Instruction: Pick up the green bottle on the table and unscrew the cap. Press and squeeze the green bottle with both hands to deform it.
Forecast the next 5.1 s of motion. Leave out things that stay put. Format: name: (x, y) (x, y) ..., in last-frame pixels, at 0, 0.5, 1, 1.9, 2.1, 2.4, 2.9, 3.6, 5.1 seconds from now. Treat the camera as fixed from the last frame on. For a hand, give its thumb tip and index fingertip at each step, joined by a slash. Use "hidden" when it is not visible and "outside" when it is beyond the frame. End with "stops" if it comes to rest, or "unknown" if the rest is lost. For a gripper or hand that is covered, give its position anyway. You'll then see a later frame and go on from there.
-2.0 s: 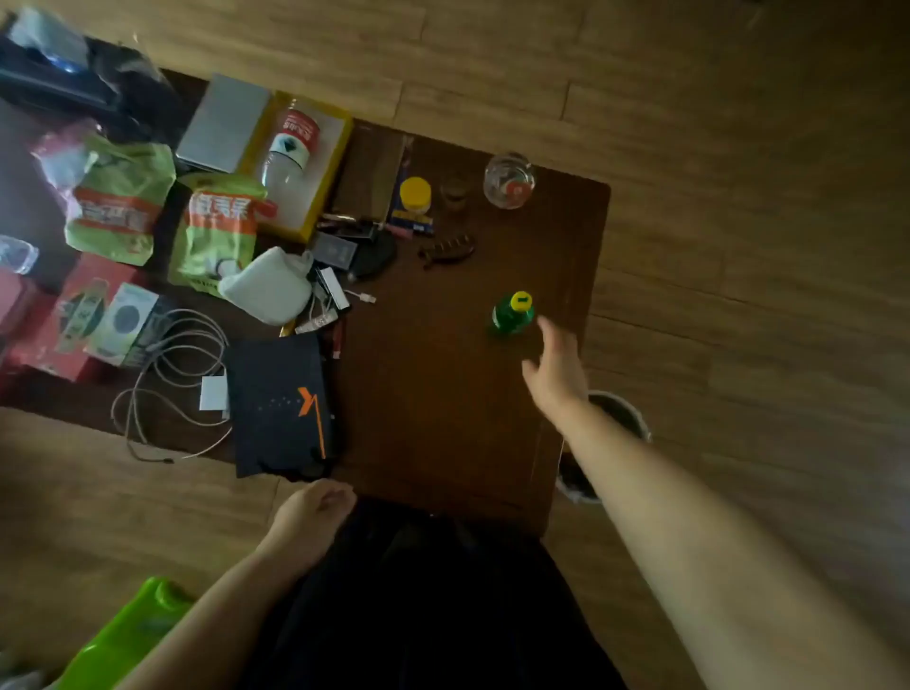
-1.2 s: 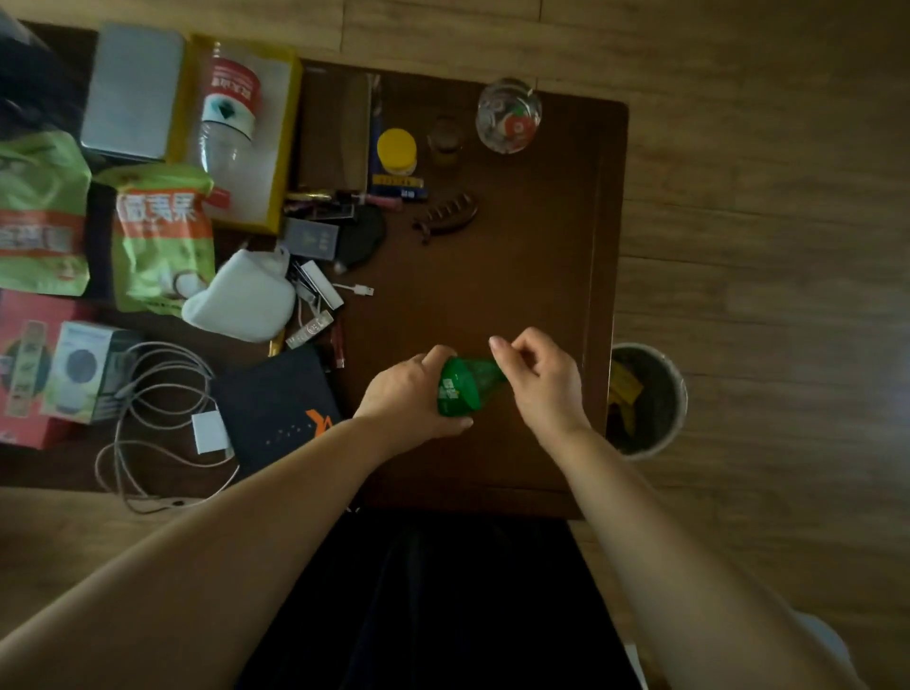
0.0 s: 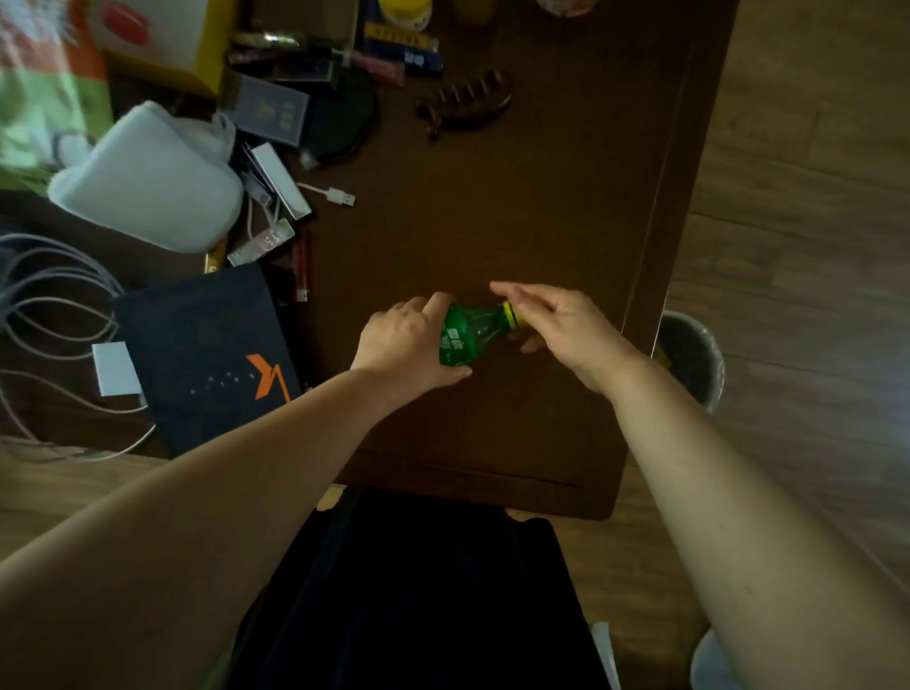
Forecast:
green plastic bottle: (455, 336) (468, 322) (471, 322) (470, 323) (471, 323) (471, 324) (443, 321) (456, 345) (467, 316)
yellow bottle cap: (516, 314) (518, 308) (520, 303) (523, 304) (529, 302) (532, 308) (599, 297) stops
left hand: (472, 362)/(450, 291) (494, 342)/(466, 256) (493, 343)/(466, 255) (496, 341)/(467, 257) (496, 341)/(469, 254) (496, 344)/(467, 258) (432, 296)/(430, 241) (450, 292)/(448, 238) (434, 283)/(437, 248)
right hand: (503, 299)/(484, 281) (508, 283)/(491, 274) (517, 271)/(508, 299) (522, 292)/(508, 278) (529, 296)/(515, 275) (544, 271)/(538, 258) (463, 248)/(456, 247) (462, 277)/(463, 264) (423, 287)/(434, 244)

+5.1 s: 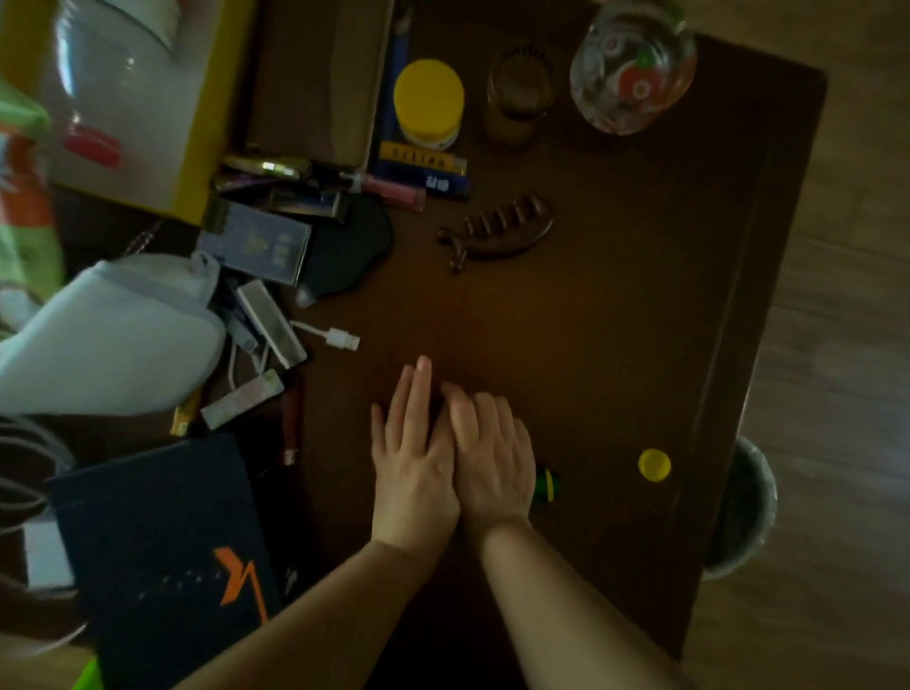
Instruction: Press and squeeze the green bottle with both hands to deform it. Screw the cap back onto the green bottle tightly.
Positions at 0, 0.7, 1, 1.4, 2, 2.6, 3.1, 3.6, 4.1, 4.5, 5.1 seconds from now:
green plastic bottle: (491, 487) (453, 502) (462, 486) (461, 507) (474, 488) (467, 493) (469, 489) (469, 486) (437, 656) outside outside
yellow bottle cap: (654, 464) (654, 464) (654, 464) (654, 464) (654, 464) (654, 464) (603, 478) (561, 488) (553, 650) outside outside
left hand: (451, 442)/(456, 394) (393, 458)/(405, 449) (443, 453)/(421, 415) (436, 451)/(419, 406) (456, 467)/(438, 413) (445, 462)/(438, 421) (468, 467)/(441, 441) (468, 466)/(441, 441) (449, 625)/(415, 579) outside outside
right hand: (436, 433)/(452, 385) (422, 419)/(420, 396) (410, 436)/(422, 407) (437, 446)/(432, 401) (436, 427)/(439, 394) (619, 446)/(657, 404) (592, 494)/(619, 442) (547, 501)/(552, 459) (523, 681)/(523, 604) outside outside

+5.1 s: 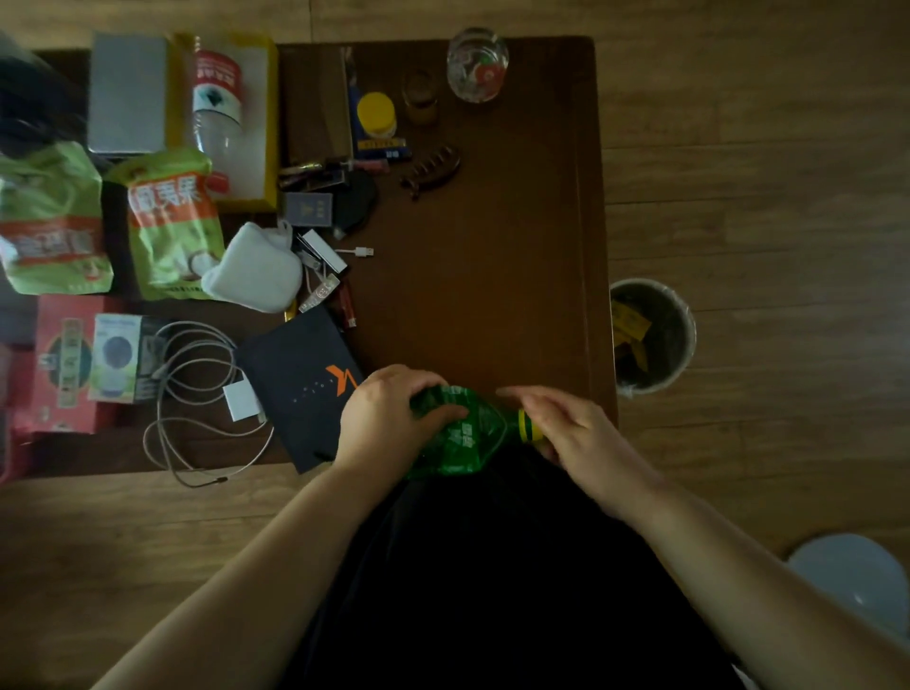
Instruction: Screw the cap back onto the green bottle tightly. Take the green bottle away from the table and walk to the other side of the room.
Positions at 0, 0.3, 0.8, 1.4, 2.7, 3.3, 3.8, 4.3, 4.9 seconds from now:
green plastic bottle: (452, 432) (469, 440) (565, 488) (624, 592) (892, 547) outside outside outside outside
yellow bottle cap: (533, 425) (552, 439) (617, 475) hidden outside outside outside outside outside
left hand: (462, 404)/(446, 384) (477, 413)/(455, 391) (564, 460)/(538, 439) (621, 556)/(579, 524) (683, 607)/(705, 646) (780, 395)/(778, 410) (856, 122)/(830, 144) (846, 11)/(826, 37) outside
right hand: (527, 387)/(496, 391) (540, 399)/(523, 424) (609, 440)/(593, 470) (710, 540)/(655, 513) outside outside outside outside outside

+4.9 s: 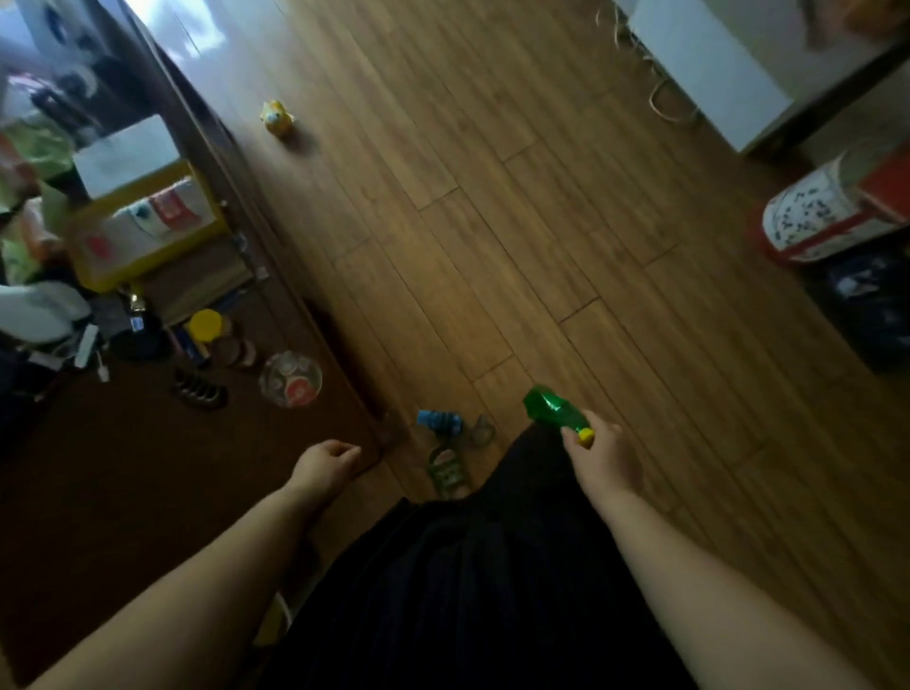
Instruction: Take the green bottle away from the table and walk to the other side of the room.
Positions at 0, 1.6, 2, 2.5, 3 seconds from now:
green plastic bottle: (555, 411) outside outside outside outside
yellow bottle cap: (586, 435) outside outside outside outside
left hand: (358, 449)/(360, 453) outside outside outside outside
right hand: (565, 429)/(579, 417) outside outside outside outside

